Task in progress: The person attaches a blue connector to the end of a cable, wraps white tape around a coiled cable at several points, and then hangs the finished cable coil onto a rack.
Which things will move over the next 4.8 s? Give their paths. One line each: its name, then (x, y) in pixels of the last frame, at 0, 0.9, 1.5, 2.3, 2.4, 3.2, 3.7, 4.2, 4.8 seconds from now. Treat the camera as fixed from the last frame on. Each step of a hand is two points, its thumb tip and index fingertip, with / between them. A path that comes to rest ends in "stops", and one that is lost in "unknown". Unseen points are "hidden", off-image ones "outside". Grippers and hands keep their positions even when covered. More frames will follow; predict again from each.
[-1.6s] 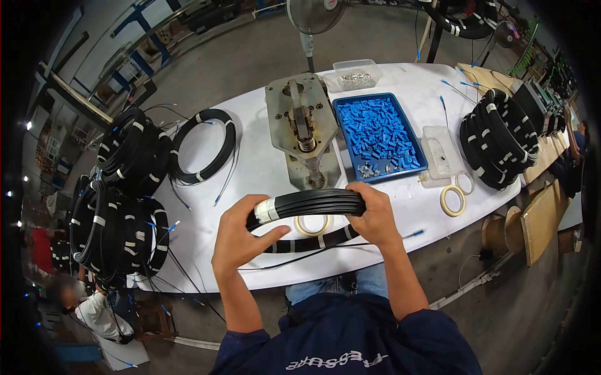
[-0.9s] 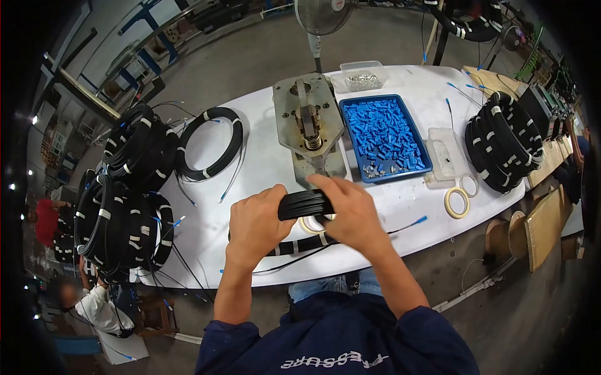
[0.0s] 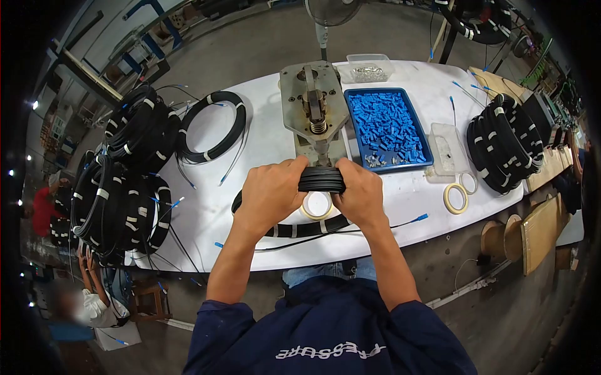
black cable coil with white tape bands: (299, 202) (304, 193) (306, 193) (304, 193) (304, 194) (310, 196) (307, 200) (301, 204) (305, 217)
cream masking tape roll: (317, 204) (315, 196) (312, 194) (302, 197) (305, 196) (308, 185) (297, 144) (287, 145) (287, 163)
left hand: (302, 185)/(300, 171) (298, 169)/(296, 158) (295, 186)/(309, 142) (297, 180)/(304, 144) (304, 183)/(306, 146) (306, 176)/(308, 155) (308, 181)/(312, 157) (300, 186)/(299, 164) (303, 210)/(304, 182)
right hand: (333, 184)/(340, 172) (298, 208)/(312, 186) (307, 210)/(320, 192) (300, 206)/(318, 211) (305, 205)/(322, 210) (301, 185)/(314, 197) (301, 174)/(302, 159) (305, 215)/(307, 209) (286, 148)/(283, 166)

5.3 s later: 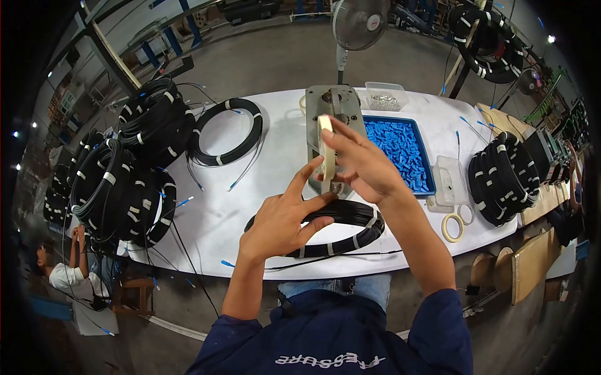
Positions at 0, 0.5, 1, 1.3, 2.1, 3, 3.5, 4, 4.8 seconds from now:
black cable coil with white tape bands: (317, 229) (317, 223) (311, 223) (314, 222) (321, 220) (324, 214) (329, 214) (332, 215) (336, 218)
cream masking tape roll: (326, 150) (338, 139) (345, 205) (358, 208) (350, 229) (354, 232) (336, 233) (343, 202) (329, 212)
left hand: (330, 223)/(331, 199) (326, 206)/(318, 176) (325, 200)/(325, 181) (327, 201)/(330, 179) (328, 205)/(335, 177) (327, 199)/(327, 176) (328, 204)/(335, 168) (334, 195)/(325, 170) (338, 199)/(324, 176)
right hand: (324, 134)/(322, 123) (343, 121)/(334, 112) (341, 234)/(346, 160) (363, 243)/(368, 158) (362, 265)/(347, 180) (364, 253)/(343, 192) (319, 258)/(337, 210) (343, 221)/(341, 211) (332, 198)/(327, 194)

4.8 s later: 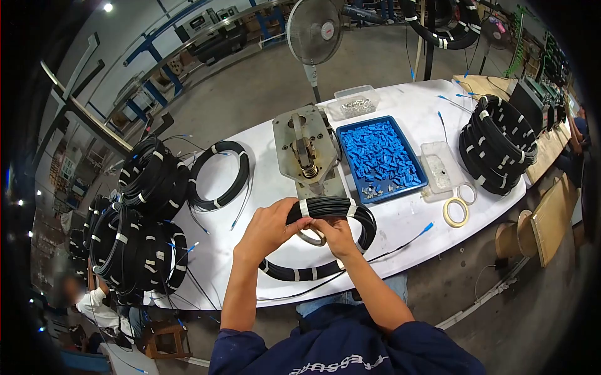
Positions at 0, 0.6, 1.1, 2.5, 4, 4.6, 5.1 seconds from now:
cream masking tape roll: (311, 233) (307, 249) hidden (320, 243) stops
left hand: (311, 221)/(296, 202) (311, 228)/(294, 211) (293, 221)/(293, 206) (296, 229)/(295, 210) (291, 223)/(300, 201) (298, 218)/(307, 197) (307, 219)/(311, 195)
right hand: (312, 220)/(306, 216) (312, 224)/(307, 223) (300, 233)/(299, 233) (341, 220)/(343, 210) (318, 223)/(303, 196) (318, 223)/(309, 213) (323, 222)/(314, 212)

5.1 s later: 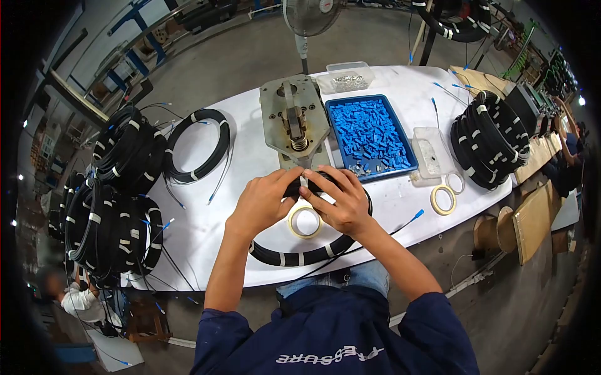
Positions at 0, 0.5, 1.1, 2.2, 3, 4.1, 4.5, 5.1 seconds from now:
black cable coil with white tape bands: (310, 219) (308, 222) (305, 227) (298, 214) (295, 213) (300, 215) (300, 215) (307, 214)
left hand: (295, 196)/(301, 170) (300, 200)/(301, 171) (301, 211)/(293, 168) (299, 188)/(290, 166) (294, 193)/(288, 169) (283, 193)/(275, 177) (255, 199)/(249, 187) (249, 214)/(249, 207)
right hand: (313, 200)/(303, 189) (322, 208)/(305, 190) (324, 202)/(323, 176) (324, 182)/(320, 168) (321, 184)/(317, 169) (316, 183)/(315, 170) (341, 219)/(357, 180) (354, 207)/(362, 199)

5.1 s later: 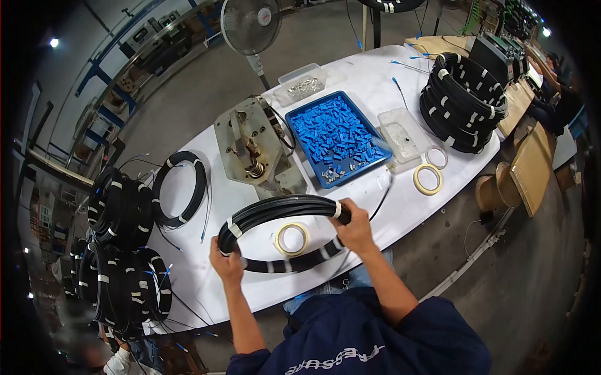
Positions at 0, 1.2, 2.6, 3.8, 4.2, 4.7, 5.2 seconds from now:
black cable coil with white tape bands: (284, 234) (280, 228) (367, 216) (414, 23) outside outside outside
left hand: (232, 247)/(230, 240) (244, 244)/(246, 254) (308, 225)/(305, 229) (371, 25)/(365, 28) outside outside (357, 12)/(349, 15)
right hand: (327, 217)/(333, 206) (319, 228)/(328, 214) (412, 211)/(420, 188) (467, 53)/(473, 50) outside (422, 0)/outside (417, 18)/(423, 17)

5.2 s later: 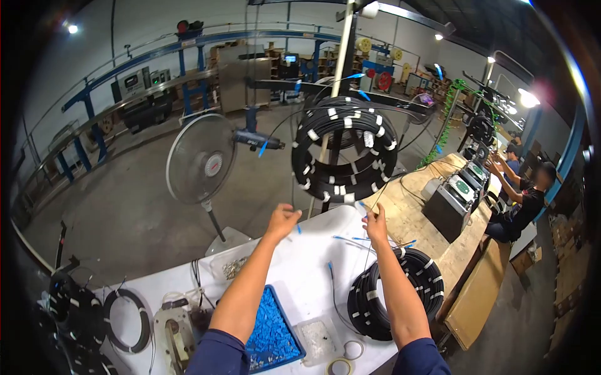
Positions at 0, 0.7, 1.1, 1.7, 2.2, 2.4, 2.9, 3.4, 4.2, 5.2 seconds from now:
cream masking tape roll: outside outside outside outside outside (341, 368) (337, 369) (331, 374) (331, 374) hidden
left hand: (299, 212)/(291, 210) outside outside outside outside outside outside outside outside (122, 339)/(112, 339)
right hand: (368, 212)/(376, 204) (275, 374)/(274, 371) outside outside outside (347, 373)/outside (343, 374)/outside outside outside (140, 315)/(147, 300)

